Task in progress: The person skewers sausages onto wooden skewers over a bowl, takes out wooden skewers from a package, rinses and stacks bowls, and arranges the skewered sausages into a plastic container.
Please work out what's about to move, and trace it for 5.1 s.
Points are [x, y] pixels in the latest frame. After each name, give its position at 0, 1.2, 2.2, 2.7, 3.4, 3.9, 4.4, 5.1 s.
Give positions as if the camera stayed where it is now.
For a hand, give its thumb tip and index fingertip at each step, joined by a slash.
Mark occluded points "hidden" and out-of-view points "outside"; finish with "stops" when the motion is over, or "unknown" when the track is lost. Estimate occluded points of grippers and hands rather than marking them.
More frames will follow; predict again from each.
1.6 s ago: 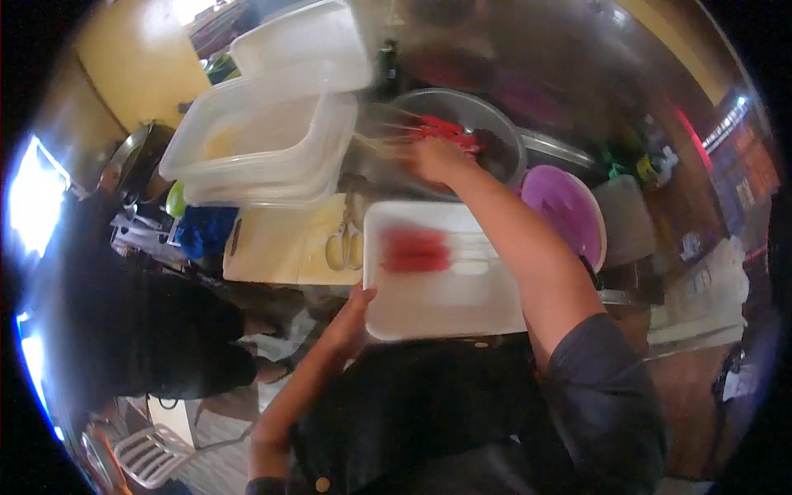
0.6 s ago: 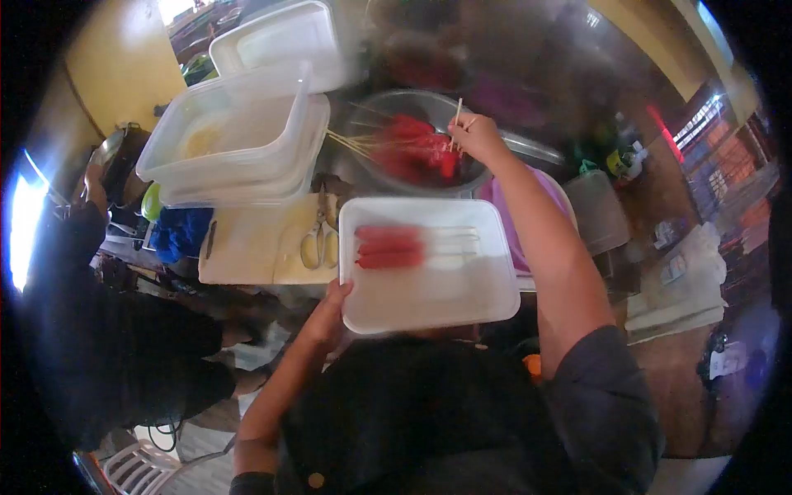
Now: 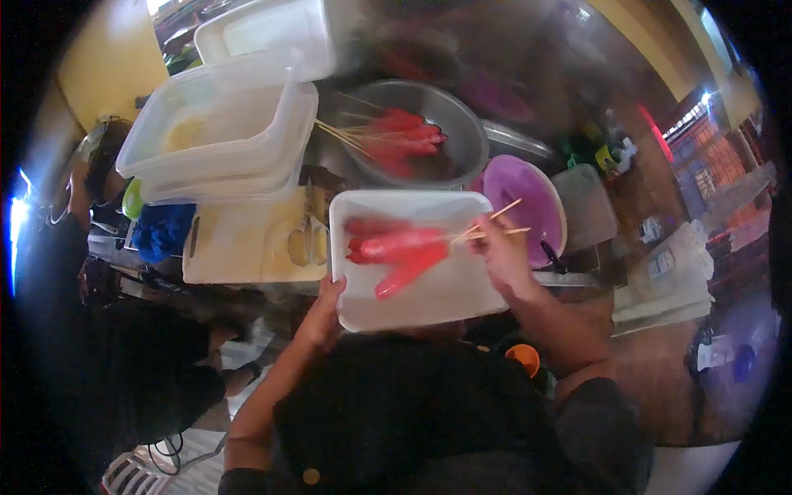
pair of skewered red sausages: [411, 256] [385, 277] [384, 284] [380, 283] [381, 284] [381, 284] [379, 286] [376, 276]
right hand: [481, 217]/[475, 224] [447, 271]/[444, 258] [445, 262]/[443, 260] [439, 260]/[441, 258] [431, 243]/[431, 242] [425, 252]/[428, 250] [420, 286]/[419, 280] [420, 275]/[421, 276]

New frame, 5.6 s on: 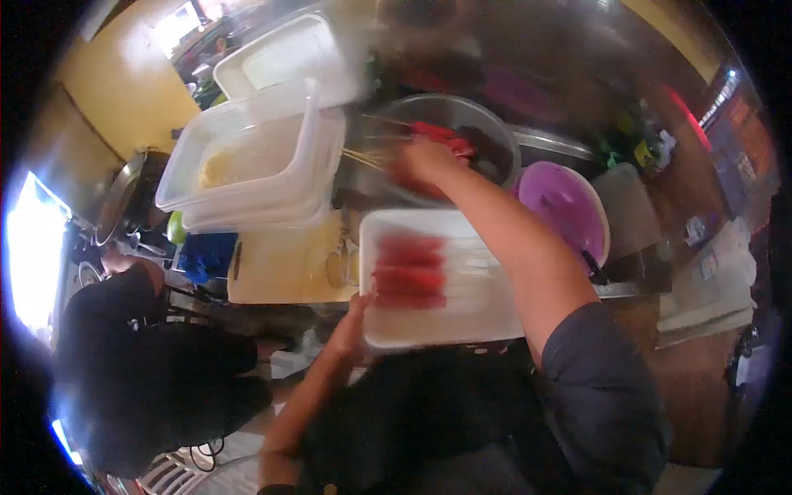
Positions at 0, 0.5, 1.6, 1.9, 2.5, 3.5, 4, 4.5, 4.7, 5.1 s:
pair of skewered red sausages: [433, 167] [447, 141] [423, 317] [417, 319] [422, 324] [416, 318] [409, 319] stops
right hand: [412, 160]/[407, 157] [484, 99]/[482, 99] [517, 310]/[509, 301] [504, 318]/[504, 316] [505, 317]/[505, 314] [493, 317]/[483, 310] [474, 325]/[477, 323] [462, 317]/[462, 315] [458, 293]/[457, 288] [442, 221]/[441, 219]

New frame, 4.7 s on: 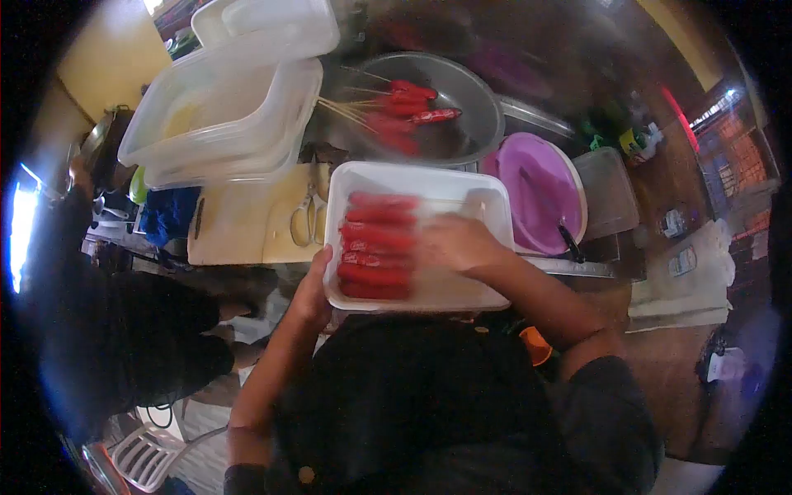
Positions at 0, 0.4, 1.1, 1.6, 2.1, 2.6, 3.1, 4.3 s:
small bunch of skewered red sausages: [410, 94] [410, 94] [409, 105] [432, 96] [385, 202] stops
right hand: [432, 257]/[431, 251] [420, 177]/[419, 176] [360, 89]/[359, 87] [534, 78]/[528, 78] [470, 199]/[464, 201] [461, 218]/[457, 227] [453, 204]/[452, 205] [445, 213]/[443, 212]

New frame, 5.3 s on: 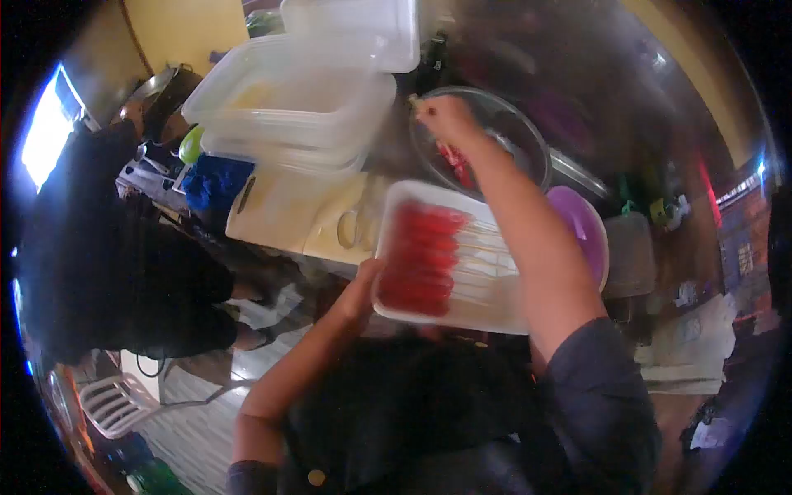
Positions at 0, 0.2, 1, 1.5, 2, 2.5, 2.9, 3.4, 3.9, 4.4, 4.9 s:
large bunch of skewered red sausages: [455, 161] [468, 156] [485, 179] [489, 164] [422, 268] [423, 258] [425, 247] [424, 248] [423, 271] stops
right hand: [417, 117]/[420, 112] [492, 107]/[492, 110] [532, 167]/[532, 186] [537, 177]/[542, 177] [490, 292]/[490, 300] [483, 277]/[487, 271] [473, 285]/[479, 281] [470, 269]/[474, 264] [481, 313]/[479, 309] [484, 297]/[487, 289] [480, 287]/[485, 286]

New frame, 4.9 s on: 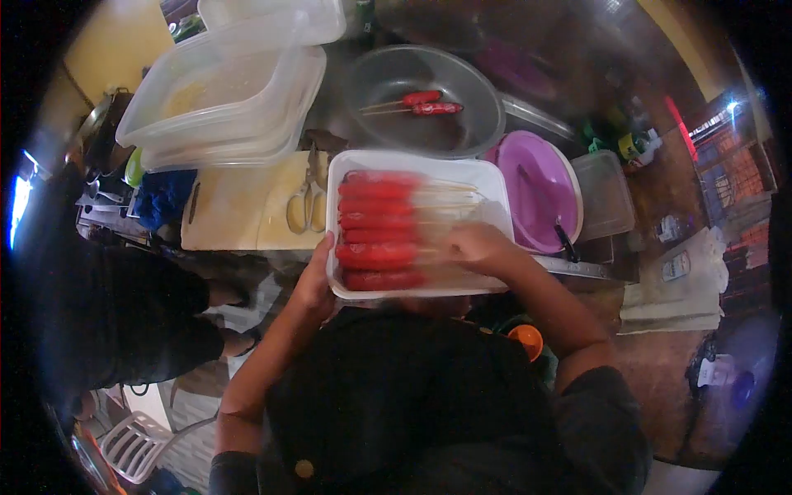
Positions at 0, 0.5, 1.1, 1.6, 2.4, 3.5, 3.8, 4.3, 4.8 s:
skewered red sausage: [421, 98] [421, 98] [421, 98] [423, 97] [387, 270] [378, 271] stops
right hand: [444, 250]/[451, 248] [446, 240]/[445, 237] [436, 188]/[434, 187] [376, 93]/[374, 94] [460, 273]/[459, 269] [449, 279]/[451, 276] [440, 269]/[443, 266] [358, 97]/[366, 100] [372, 119]/[376, 114]

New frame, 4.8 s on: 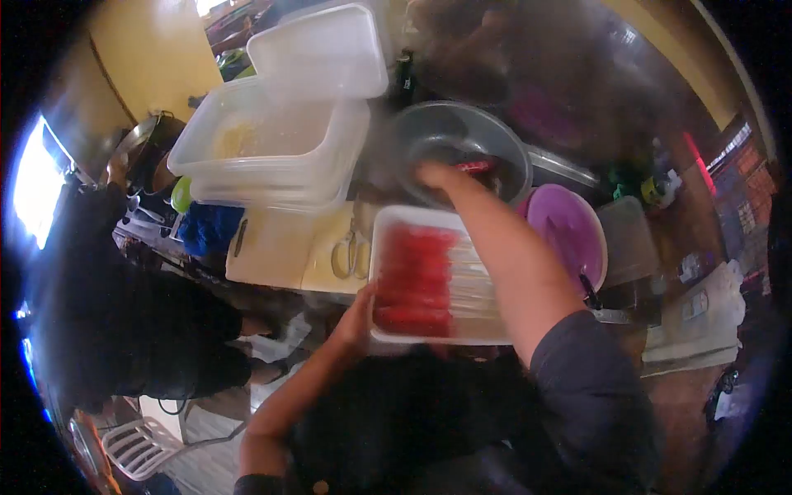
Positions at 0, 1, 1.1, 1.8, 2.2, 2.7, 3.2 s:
white rectangular tray: [450, 276] [455, 277] [453, 276] [457, 278] [456, 279] [426, 321] [271, 487]
skewered red sausage with white print: [471, 167] [416, 283] stops
left hand: [376, 280]/[407, 279] [387, 291]/[391, 276] [384, 291]/[390, 278] [385, 293]/[400, 290] [374, 316]/[381, 308] [373, 385]/[364, 353] outside
right hand: [412, 174]/[416, 169] [494, 286]/[482, 277] [491, 279]/[479, 270] [625, 268]/[630, 264] [540, 278]/[536, 286] [520, 309]/[511, 299] [348, 458]/[338, 445]

